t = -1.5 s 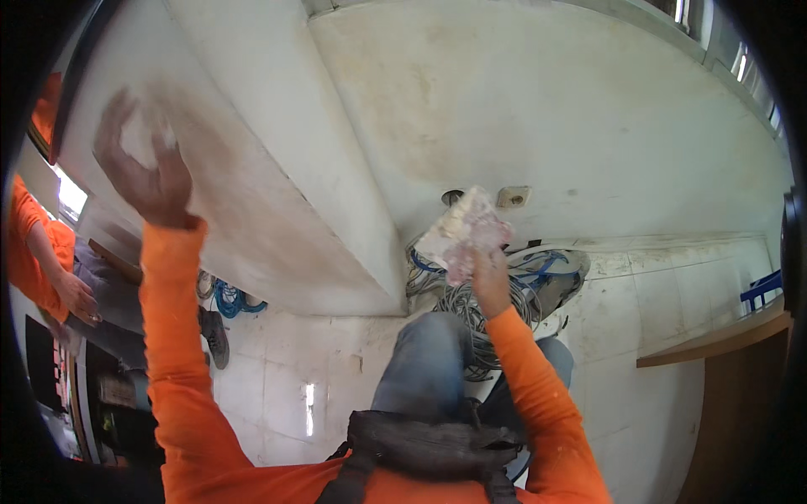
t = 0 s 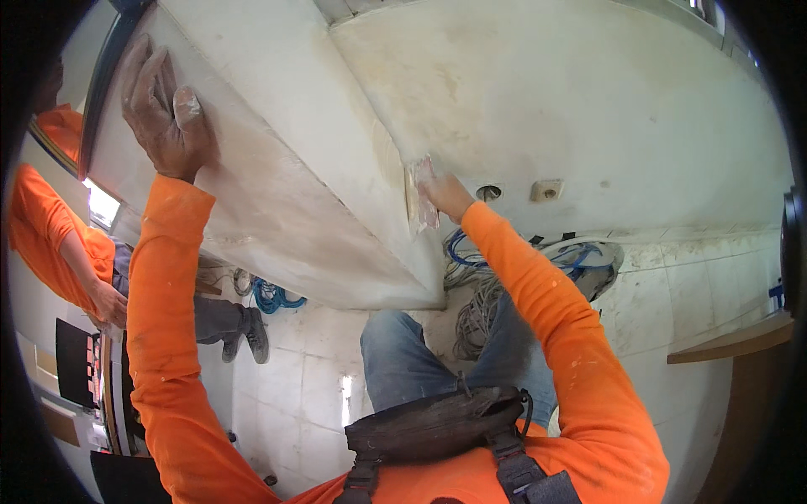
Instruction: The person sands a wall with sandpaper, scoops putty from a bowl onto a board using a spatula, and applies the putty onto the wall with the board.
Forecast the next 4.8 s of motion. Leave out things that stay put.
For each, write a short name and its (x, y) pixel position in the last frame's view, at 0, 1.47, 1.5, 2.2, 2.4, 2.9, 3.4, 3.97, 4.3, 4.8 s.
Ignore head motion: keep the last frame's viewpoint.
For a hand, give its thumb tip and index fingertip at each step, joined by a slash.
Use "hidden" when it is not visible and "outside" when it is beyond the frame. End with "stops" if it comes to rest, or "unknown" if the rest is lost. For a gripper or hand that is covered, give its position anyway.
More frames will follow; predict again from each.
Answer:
pink and white putty board: (421, 194) (350, 74) (348, 75) (445, 179) (459, 201) (449, 219) (485, 222) (458, 224) (460, 225) (427, 201)
left hand: (183, 84)/(163, 50) (191, 92)/(170, 58) (193, 90)/(172, 56) (235, 99)/(216, 55) (256, 108)/(233, 63) (247, 96)/(210, 57) (270, 73)/(252, 52) (247, 96)/(222, 62) (218, 82)/(198, 50) (206, 82)/(188, 47)
right hand: (419, 188)/(426, 185) (364, 113)/(360, 70) (361, 113)/(357, 71) (441, 194)/(431, 175) (454, 199)/(447, 177) (460, 203)/(457, 210) (490, 205)/(487, 205) (480, 209)/(474, 208) (461, 209)/(462, 213) (425, 182)/(429, 191)

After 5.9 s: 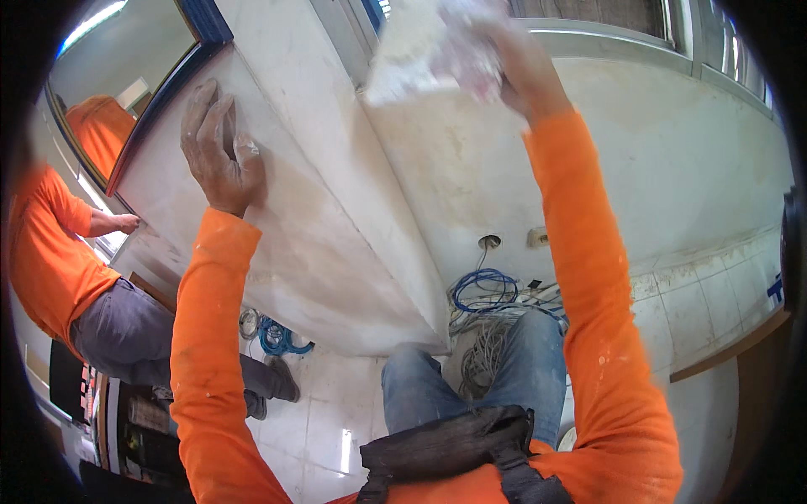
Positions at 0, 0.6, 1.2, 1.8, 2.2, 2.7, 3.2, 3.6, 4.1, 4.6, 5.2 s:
pink and white putty board: (435, 48) (465, 194) (397, 229) (436, 282) (373, 189) (499, 206) (409, 121) (453, 216) (435, 187) (452, 199) (396, 116)
left hand: (240, 128)/(227, 97) (231, 143)/(217, 115) (192, 150)/(179, 122) (213, 138)/(195, 116) (212, 136)/(195, 113) (218, 138)/(203, 114) (226, 136)/(214, 117) (218, 141)/(213, 122) stops
right hand: (470, 25)/(449, 24) (478, 208)/(471, 186) (400, 237)/(404, 216) (439, 265)/(444, 262) (362, 155)/(375, 155) (515, 207)/(512, 183) (411, 146)/(384, 123) (454, 234)/(433, 210) (435, 210)/(414, 191) (455, 220)/(433, 194) (399, 138)/(368, 115)

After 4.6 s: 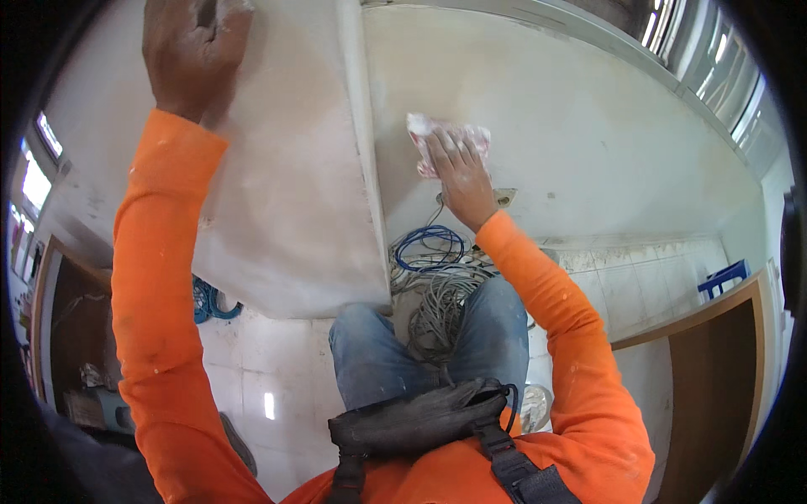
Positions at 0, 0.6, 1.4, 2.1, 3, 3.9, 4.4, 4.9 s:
pink and white putty board: (449, 146) (426, 42) (432, 57) (435, 101) (451, 77) (435, 124) (440, 134) (433, 111)
right hand: (446, 170)/(431, 137) (417, 67)/(395, 32) (416, 88)/(404, 57) (418, 117)/(405, 87) (439, 103)/(425, 66) (420, 141)/(404, 110) (436, 157)/(414, 130) (424, 139)/(403, 110)

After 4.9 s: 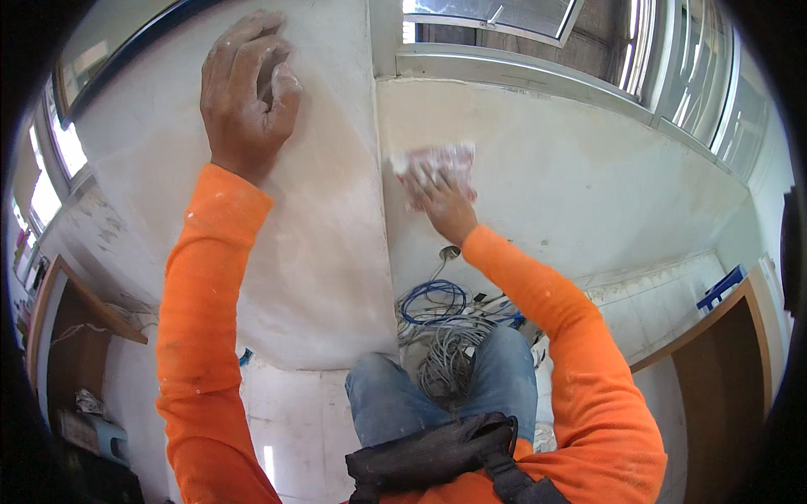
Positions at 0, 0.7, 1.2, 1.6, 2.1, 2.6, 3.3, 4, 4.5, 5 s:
pink and white putty board: (435, 174) (435, 71) (470, 74) (531, 95) (449, 109) (448, 109) (434, 121) (463, 167) (462, 172) (475, 172)
left hand: (275, 63)/(283, 45) (285, 62)/(290, 41) (275, 59)/(285, 40) (280, 56)/(285, 37) (286, 59)/(289, 41) (287, 60)/(289, 42) (286, 57)/(286, 41) (279, 64)/(287, 46) (277, 65)/(284, 40) (291, 61)/(296, 36)
right hand: (427, 200)/(409, 174) (439, 79)/(414, 72) (462, 85)/(455, 84) (548, 114)/(533, 89) (444, 135)/(435, 95) (440, 135)/(425, 101) (431, 141)/(409, 112) (458, 186)/(438, 166) (444, 193)/(439, 172) (464, 199)/(450, 175)

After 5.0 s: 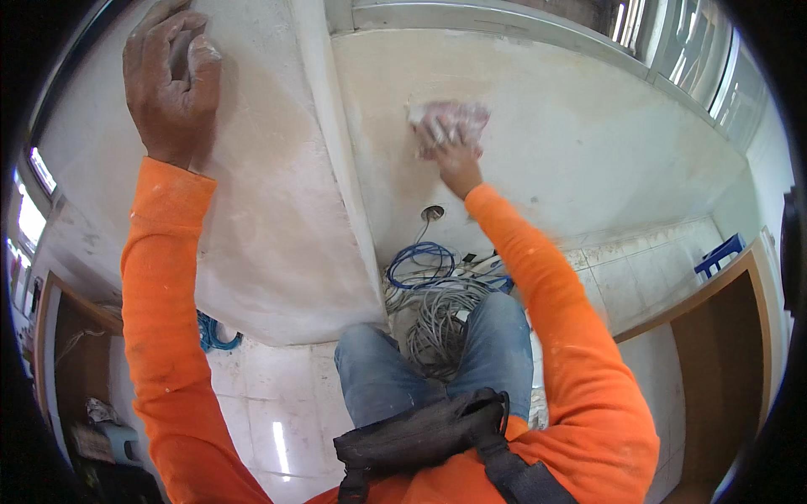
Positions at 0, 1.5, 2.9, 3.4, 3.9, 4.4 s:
pink and white putty board: (449, 127) (421, 209) (544, 76) (523, 170) (504, 82) (499, 117)
left hand: (204, 36)/(207, 10) (190, 40)/(189, 13) (185, 50)/(190, 20) (179, 51)/(181, 22) (186, 49)/(187, 21) (198, 42)/(203, 15)
right hand: (439, 156)/(420, 132) (418, 229)/(405, 207) (537, 103)/(539, 72) (524, 193)/(526, 167) (494, 77)/(523, 61) (484, 130)/(505, 104)

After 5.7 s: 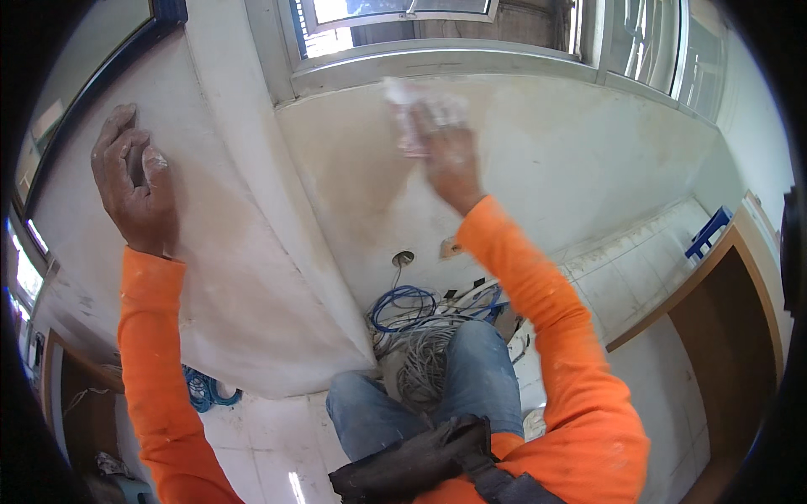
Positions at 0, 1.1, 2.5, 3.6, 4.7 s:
pink and white putty board: (422, 117) (412, 147) (402, 178) (415, 233) (388, 199)
left hand: (144, 151)/(142, 126) (147, 152)/(145, 130) (152, 151)/(148, 135) (147, 147)/(145, 132) (156, 140)/(155, 125)
right hand: (422, 141)/(414, 105) (415, 174)/(396, 141) (407, 203)/(383, 183) (418, 255)/(394, 243) (389, 225)/(364, 208)

